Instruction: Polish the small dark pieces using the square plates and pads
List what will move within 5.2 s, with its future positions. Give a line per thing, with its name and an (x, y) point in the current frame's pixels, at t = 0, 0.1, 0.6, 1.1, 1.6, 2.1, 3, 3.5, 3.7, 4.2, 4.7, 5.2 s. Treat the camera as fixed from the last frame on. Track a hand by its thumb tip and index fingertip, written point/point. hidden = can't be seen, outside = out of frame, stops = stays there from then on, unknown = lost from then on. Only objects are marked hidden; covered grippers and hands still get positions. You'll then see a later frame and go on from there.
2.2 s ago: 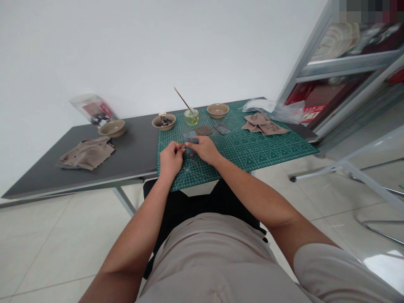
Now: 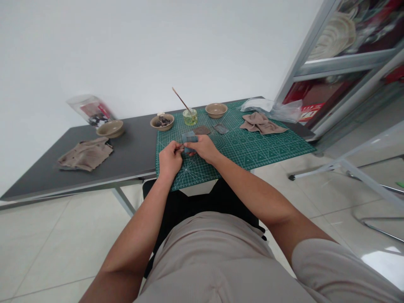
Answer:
left hand: (181, 150)/(182, 151) (180, 149)/(182, 151) (181, 150)/(182, 152) (181, 150)/(183, 152) (180, 148)/(181, 147) (181, 147)/(180, 141) (180, 147)/(182, 147) stops

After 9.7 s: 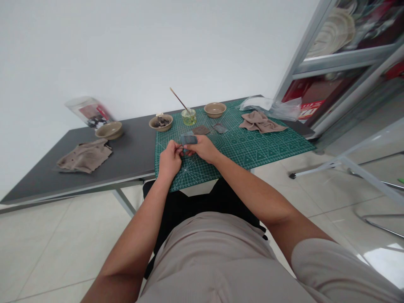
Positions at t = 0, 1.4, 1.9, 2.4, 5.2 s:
blue-grey square sanding pad: (189, 141) (189, 140) (190, 141) (190, 141) (180, 142)

